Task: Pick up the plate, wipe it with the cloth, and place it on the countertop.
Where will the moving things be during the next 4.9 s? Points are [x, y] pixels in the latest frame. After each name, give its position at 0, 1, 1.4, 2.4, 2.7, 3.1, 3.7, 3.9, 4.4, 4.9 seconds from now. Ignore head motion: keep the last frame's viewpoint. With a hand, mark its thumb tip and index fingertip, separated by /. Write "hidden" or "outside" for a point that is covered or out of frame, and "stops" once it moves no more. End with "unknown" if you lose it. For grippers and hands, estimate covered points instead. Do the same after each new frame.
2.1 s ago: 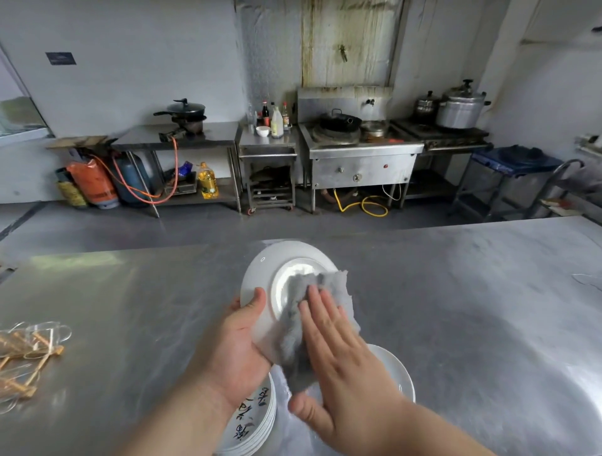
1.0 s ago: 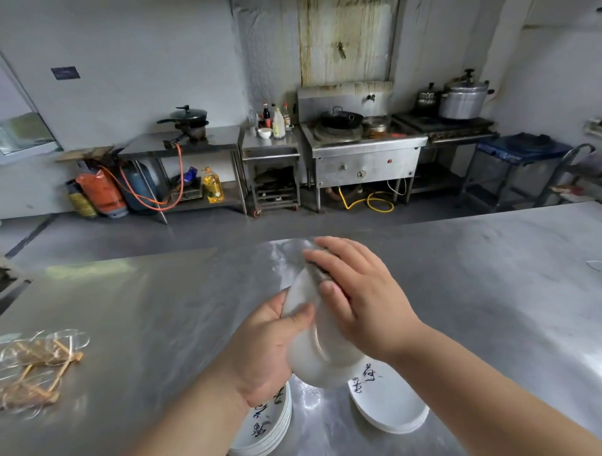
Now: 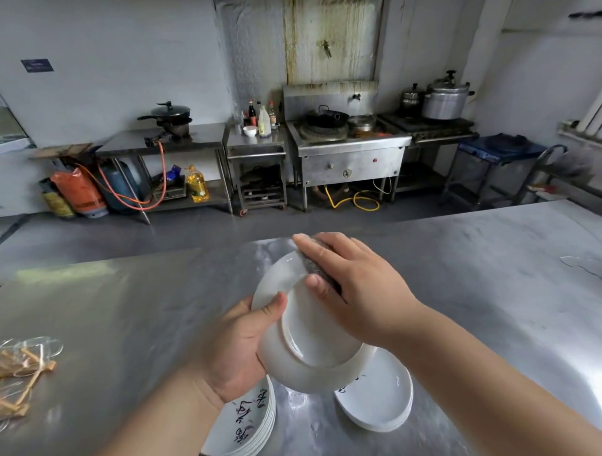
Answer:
white plate with calligraphy: [315, 322] [315, 297] [303, 277] [317, 275] [328, 271] [356, 292] [393, 352] [388, 348] [372, 376] [373, 375]
gray cloth: [322, 265] [347, 252] [348, 254] [362, 267] [363, 292] [412, 333] [465, 377] [446, 367] [406, 363] [408, 351]
left hand: [289, 296]/[306, 287] [275, 267]/[306, 266] [269, 269]/[297, 260] [288, 273]/[306, 260] [299, 270]/[323, 263] [322, 284]/[333, 271] [348, 336]/[356, 380] [327, 327]/[351, 357] [331, 359]/[333, 361] [330, 354]/[324, 355]
right hand: [310, 273]/[302, 235] [336, 259]/[331, 226] [328, 272]/[343, 230] [345, 279]/[364, 241] [330, 317]/[351, 274] [404, 265]/[397, 288] [431, 334]/[437, 348] [432, 323]/[425, 343] [398, 355]/[409, 359] [403, 346]/[417, 353]

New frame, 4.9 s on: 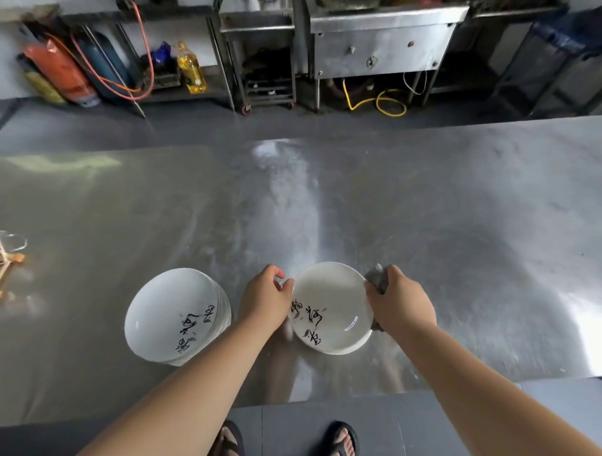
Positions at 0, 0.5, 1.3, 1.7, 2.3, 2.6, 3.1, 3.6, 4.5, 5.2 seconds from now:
white plate with calligraphy: [171, 315] [178, 315] [168, 297] [113, 231] [146, 207] [162, 230] [128, 199] [98, 193] [156, 235] [170, 251]
gray cloth: [376, 287] [248, 299] [219, 307] [177, 205] [140, 188] [172, 171] [180, 158] [153, 203] [196, 157] [167, 161]
left hand: [289, 279]/[282, 280] [139, 300]/[135, 298] [124, 307]/[121, 295] [79, 276]/[84, 230] [104, 271]/[127, 197] [117, 283]/[145, 213] [93, 251]/[109, 187] [82, 247]/[91, 180] [108, 282]/[136, 224] [113, 285]/[149, 229]
right hand: [372, 281]/[386, 290] [238, 297]/[250, 295] [212, 292]/[214, 294] [167, 215]/[165, 179] [26, 298]/[108, 176] [67, 262]/[146, 148] [101, 247]/[173, 140] [87, 288]/[168, 185] [127, 227]/[176, 139] [169, 202]/[167, 136]

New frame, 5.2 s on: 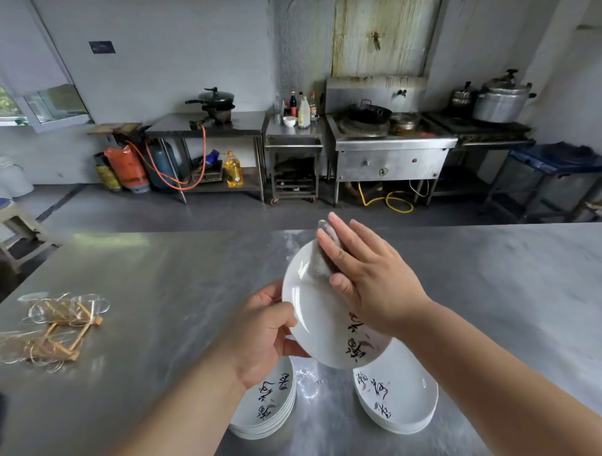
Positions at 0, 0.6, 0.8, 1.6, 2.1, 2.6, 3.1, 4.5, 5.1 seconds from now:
white plate with calligraphy: [339, 303] [329, 287] [333, 293] [330, 299] [340, 317] [325, 289] [333, 292] [330, 303] [334, 318]
gray cloth: [326, 246] [377, 268] [375, 293] [364, 277] [361, 278] [370, 275] [372, 270] [342, 293] [336, 281]
left hand: [297, 325]/[321, 288] [296, 316]/[309, 279] [307, 323]/[314, 290] [281, 285]/[294, 280] [291, 286]/[305, 295] [281, 286]/[295, 286] [291, 271]/[306, 272] [328, 296]/[344, 296] [323, 299]/[345, 296]
right hand: [330, 272]/[323, 231] [373, 260]/[378, 274] [373, 279]/[375, 289] [367, 263]/[369, 270] [361, 263]/[368, 274] [372, 264]/[373, 270] [375, 258]/[375, 266] [351, 300]/[348, 272] [328, 313]/[333, 264]

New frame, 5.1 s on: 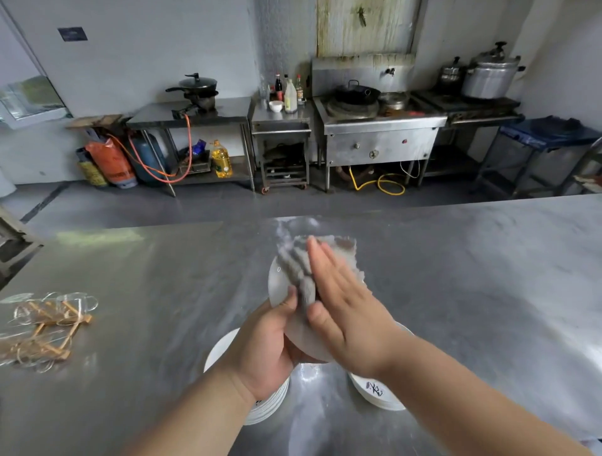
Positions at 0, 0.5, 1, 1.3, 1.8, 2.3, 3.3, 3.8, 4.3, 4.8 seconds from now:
white plate with calligraphy: [316, 303] [332, 308] [313, 281] [324, 284] [321, 288] [332, 288] [338, 279] [352, 252] [357, 268] [399, 270]
gray cloth: [315, 265] [298, 256] [339, 234] [357, 245] [348, 235] [354, 232] [359, 226] [397, 218] [398, 272] [431, 288]
left hand: [303, 284]/[328, 279] [312, 280]/[330, 277] [298, 277]/[313, 265] [315, 283]/[328, 271] [294, 268]/[315, 265] [288, 255]/[319, 258] [292, 253]/[323, 251] [327, 252]/[344, 241] [320, 257]/[343, 253] [373, 258]/[385, 259]
right hand: [307, 298]/[313, 248] [314, 254]/[299, 236] [342, 243]/[333, 219] [353, 248]/[342, 240] [346, 244]/[336, 224] [348, 239]/[339, 233] [354, 232]/[344, 219] [391, 217]/[380, 222] [386, 277]/[409, 247] [412, 295]/[433, 280]

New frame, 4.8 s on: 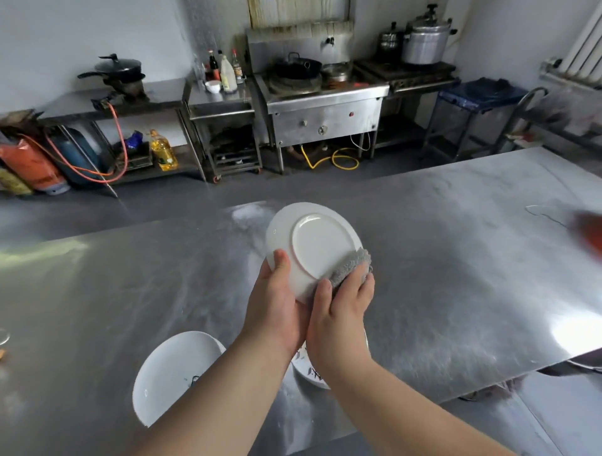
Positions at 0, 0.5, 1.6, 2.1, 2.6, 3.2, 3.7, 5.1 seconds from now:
white plate with calligraphy: [314, 256] [336, 329] [328, 337] [326, 336] [327, 342] stops
white plate with calligraphy: [181, 381] [181, 381] [181, 381] [181, 381] [183, 379] [188, 379] [163, 328] [173, 276]
gray cloth: [347, 270] [401, 340] [366, 327] [358, 300] [227, 347] [229, 368] [219, 321] [139, 281]
left hand: [283, 248]/[303, 245] [302, 314]/[311, 316] [296, 333]/[288, 323] [292, 332]/[281, 321] [142, 375]/[135, 371] [142, 395]/[130, 402] [111, 353]/[114, 338] [118, 321]/[138, 269]
right hand: [326, 281]/[352, 261] [375, 308]/[385, 324] [365, 325]/[360, 321] [360, 303]/[367, 307] [223, 352]/[228, 350] [224, 363]/[225, 359] [209, 299]/[213, 291] [118, 395]/[128, 293]

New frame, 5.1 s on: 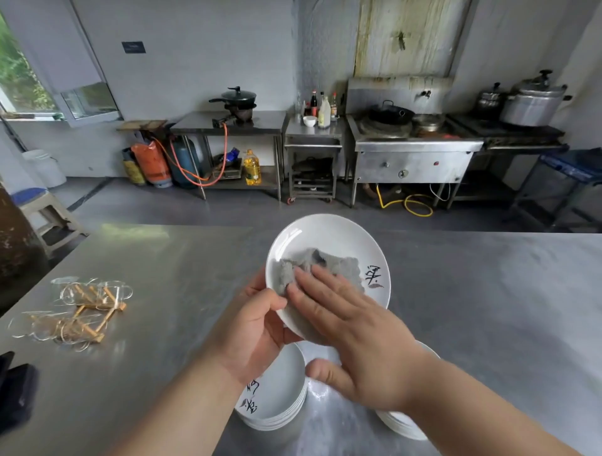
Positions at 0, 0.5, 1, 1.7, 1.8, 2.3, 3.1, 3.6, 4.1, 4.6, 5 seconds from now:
white plate with calligraphy: [328, 277] [321, 282] [322, 278] [356, 337] [359, 337] [347, 327] [358, 338] [348, 314] [354, 326] [341, 293] [339, 310]
gray cloth: [319, 275] [344, 282] [375, 268] [351, 272] [357, 271] [378, 289] [371, 287] [371, 273] [365, 277] [379, 270] [379, 284]
left hand: [289, 301]/[305, 265] [286, 308]/[301, 271] [296, 305]/[305, 267] [307, 304]/[345, 279] [309, 299]/[346, 275] [303, 273]/[329, 257] [327, 276]/[340, 291] [302, 267]/[307, 291] [317, 272]/[330, 280] [293, 264]/[309, 274] [311, 263]/[322, 274]
right hand: [304, 359]/[299, 282] [314, 359]/[319, 285] [335, 322]/[349, 263] [346, 266]/[335, 238] [346, 260]/[342, 242] [369, 261]/[371, 247] [362, 275]/[363, 262] [371, 261]/[377, 252] [359, 264]/[361, 254] [380, 259]/[384, 258] [373, 271]/[380, 270]

